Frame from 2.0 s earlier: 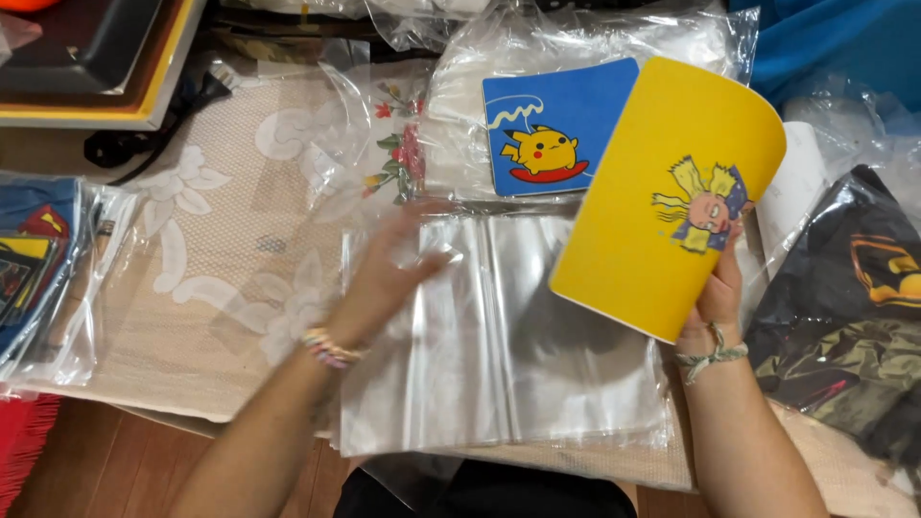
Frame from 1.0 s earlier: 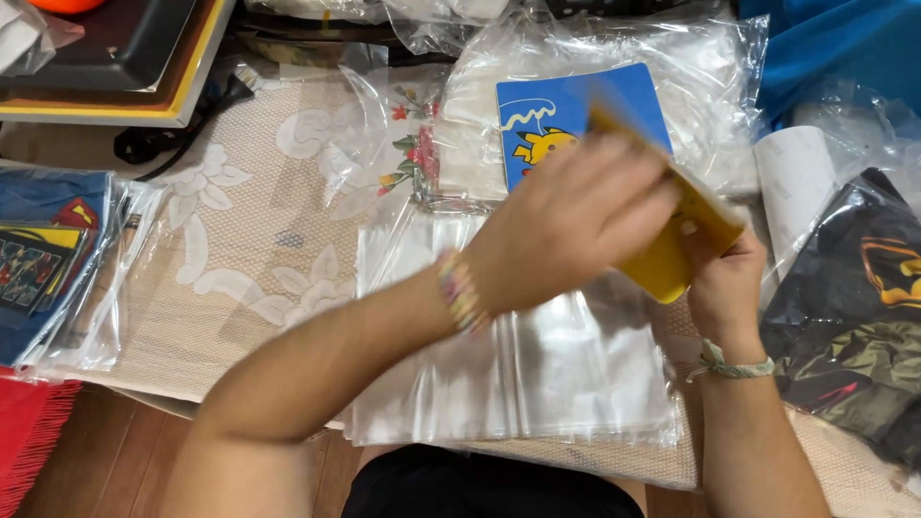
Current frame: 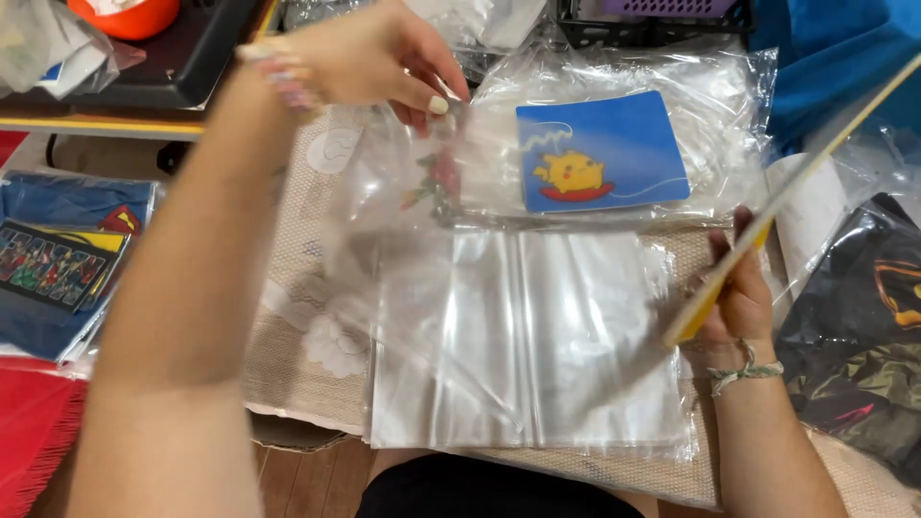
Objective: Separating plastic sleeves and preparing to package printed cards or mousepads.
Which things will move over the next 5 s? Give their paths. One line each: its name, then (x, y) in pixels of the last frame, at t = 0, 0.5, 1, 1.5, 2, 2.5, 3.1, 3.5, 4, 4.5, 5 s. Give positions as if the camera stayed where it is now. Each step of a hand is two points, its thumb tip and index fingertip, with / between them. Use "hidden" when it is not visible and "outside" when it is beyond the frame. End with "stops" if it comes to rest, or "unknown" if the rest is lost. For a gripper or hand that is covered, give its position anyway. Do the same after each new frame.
yellow cartoon doll mousepad: (763, 223) (737, 175) (743, 185) (751, 207) (728, 208) (707, 223) (657, 247) (613, 248) (613, 257) (609, 262) (600, 276)
clear plastic sleeve: (482, 245) (539, 323) (542, 312) (537, 307) (535, 312) (532, 313) (530, 304) (526, 290) (521, 286) (509, 271) (510, 247)
left hand: (440, 104)/(463, 105) (573, 213)/(576, 206) (567, 212)/(576, 204) (556, 214)/(566, 212) (554, 200)/(561, 194) (556, 196)/(569, 185) (539, 192)/(569, 172) (518, 180)/(561, 154) (512, 164)/(552, 150) (506, 158)/(544, 149) (531, 181)/(578, 137)
right hand: (745, 244)/(744, 217) (743, 225)/(754, 204) (761, 225)/(781, 216) (760, 269)/(770, 274) (739, 279)/(764, 274) (711, 288)/(739, 278) (688, 300)/(714, 287) (661, 291)/(671, 271) (675, 296)/(683, 284) (685, 302)/(686, 288) (654, 292)/(662, 278)

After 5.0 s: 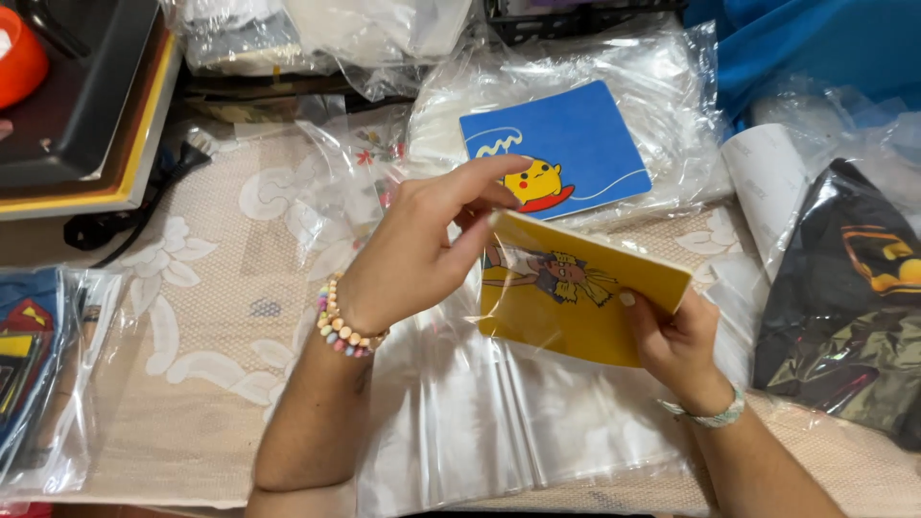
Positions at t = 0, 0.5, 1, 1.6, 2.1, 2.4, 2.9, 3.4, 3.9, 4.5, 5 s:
yellow cartoon doll mousepad: (576, 288) (559, 295) (580, 276) (577, 276) (565, 265) (549, 279) (532, 182) (480, 176) (504, 218) (499, 308) (513, 326)
clear plastic sleeve: (468, 331) (450, 305) (450, 284) (450, 242) (486, 219) (503, 222) (514, 212) (479, 201) (520, 200) (540, 206) (523, 227)
left hand: (483, 217)/(528, 162) (581, 203)/(632, 174) (534, 213)/(533, 185) (611, 241)/(631, 217) (637, 278)/(660, 276) (636, 271)/(652, 288) (388, 98)/(329, 18) (286, 106)/(230, 53) (319, 118)/(276, 80) (392, 85)/(363, 75) (278, 9)/(242, 18)
right hand: (634, 297)/(640, 281) (608, 307)/(606, 289) (636, 305)/(648, 291) (615, 317)/(616, 293) (602, 309)/(592, 292) (556, 337)/(568, 313) (722, 256)/(720, 210) (697, 232)/(686, 211) (811, 97)/(822, 98) (754, 192)/(717, 185) (836, 98)/(765, 119)

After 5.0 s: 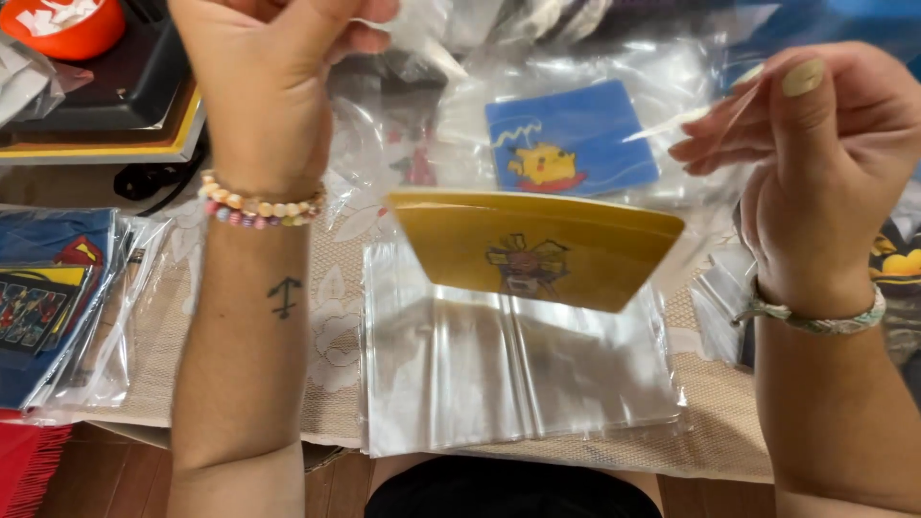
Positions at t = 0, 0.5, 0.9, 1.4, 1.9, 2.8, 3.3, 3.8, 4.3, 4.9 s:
yellow cartoon doll mousepad: (532, 250) (627, 266) (556, 257) (542, 258) (541, 276) (553, 225) (555, 215) (521, 240) (503, 231) (215, 276)
clear plastic sleeve: (547, 165) (627, 187) (574, 190) (561, 224) (559, 265) (560, 222) (555, 215) (529, 240) (508, 230) (215, 276)
left hand: outside (472, 198)/(485, 188) (455, 166)/(455, 168) (442, 174)/(399, 124) (445, 273)/(453, 215) (472, 152)/(457, 149) (480, 236)/(482, 197) (458, 240)/(458, 223) (419, 239)/(415, 223) (202, 328)/(195, 325)
right hand: (804, 63)/(751, 88) (826, 39)/(767, 65) (799, 100)/(746, 120) (723, 235)/(765, 197) (676, 298)/(703, 229) (642, 270)/(649, 248) (632, 226)/(626, 211) (610, 252)/(609, 244) (608, 264)/(604, 241) (601, 261)/(587, 252)

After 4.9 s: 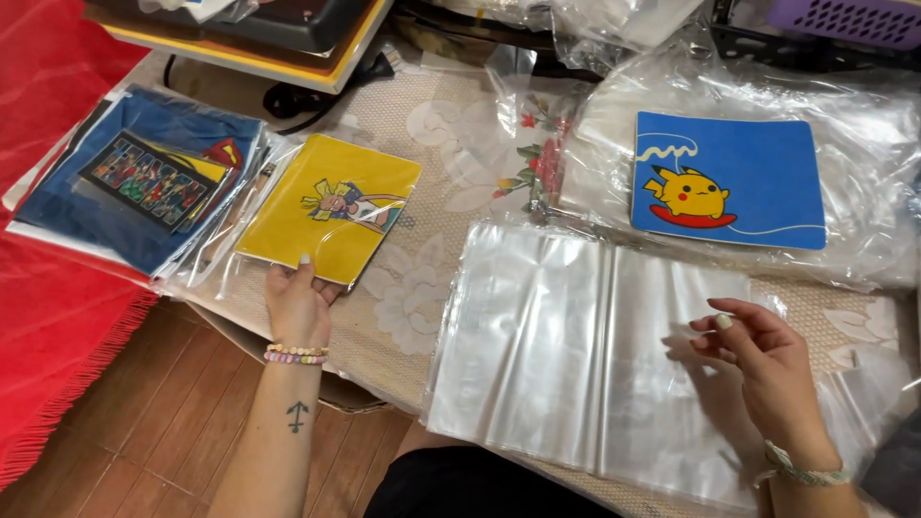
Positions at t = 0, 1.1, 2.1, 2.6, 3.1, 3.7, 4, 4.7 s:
clear plastic sleeve: (597, 353) (597, 353) (619, 359) (631, 356) (633, 341) (677, 348) (797, 374) (715, 228)
left hand: (308, 255)/(302, 250) (642, 343)/(659, 294) (728, 297)/(740, 292) (724, 268)/(726, 267) (653, 500)/(720, 403) (700, 466)/(710, 364) outside/(734, 345) (575, 111)/(577, 134)
right hand: (724, 321)/(710, 305) (691, 328)/(730, 283) (727, 321)/(730, 320) (713, 323)/(742, 295) (782, 314)/(770, 300) (759, 332)/(824, 288) (821, 262)/(859, 294) (903, 239)/(880, 245)

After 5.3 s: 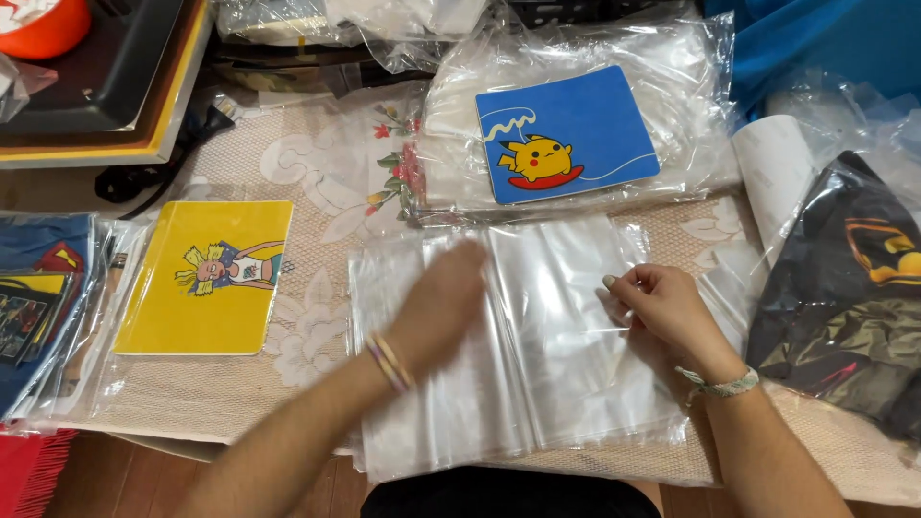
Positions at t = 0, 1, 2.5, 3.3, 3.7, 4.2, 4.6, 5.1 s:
blue surfing Pikachu mousepad: (566, 135) (566, 135) (564, 129) (571, 129) (573, 153) (565, 166) (558, 176) (580, 161)
left hand: (481, 303)/(491, 268) (491, 447)/(521, 406) (581, 240)/(573, 255) (565, 250)/(569, 253) (571, 247)/(570, 251) (565, 258)/(573, 257) (577, 254)/(569, 265) (561, 245)/(572, 253)
right hand: (610, 285)/(614, 298) (624, 281)/(622, 298) (624, 160)/(627, 174) (628, 130)/(648, 126) (670, 112)/(640, 132) (615, 153)/(620, 137) (596, 101)/(600, 89) (644, 146)/(647, 144)

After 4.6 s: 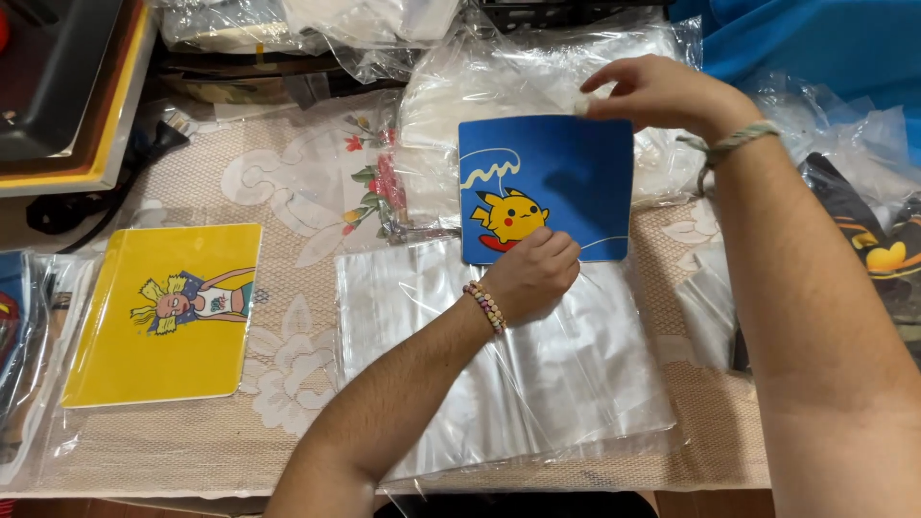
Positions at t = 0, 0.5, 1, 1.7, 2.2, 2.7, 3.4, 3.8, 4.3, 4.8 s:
blue surfing Pikachu mousepad: (545, 190) (566, 173) (762, 133) (714, 212) (814, 230) (625, 268) (734, 197) (739, 208) (677, 240) (686, 286)
left hand: (565, 265)/(557, 276) (548, 256)/(561, 264) (538, 259)/(553, 262) (571, 250)/(558, 260) (545, 254)/(550, 255) (555, 266)/(556, 253) (534, 235)/(529, 262) (525, 254)/(542, 257) (567, 257)/(539, 249) (527, 225)/(527, 233)
right hand: (580, 112)/(581, 98) (627, 155)/(629, 152) (748, 238)/(755, 281) (711, 292)/(710, 291) (783, 289)/(786, 338) (645, 294)/(671, 267) (762, 264)/(768, 319) (742, 268)/(742, 285) (705, 271)/(707, 244) (732, 290)/(710, 278)

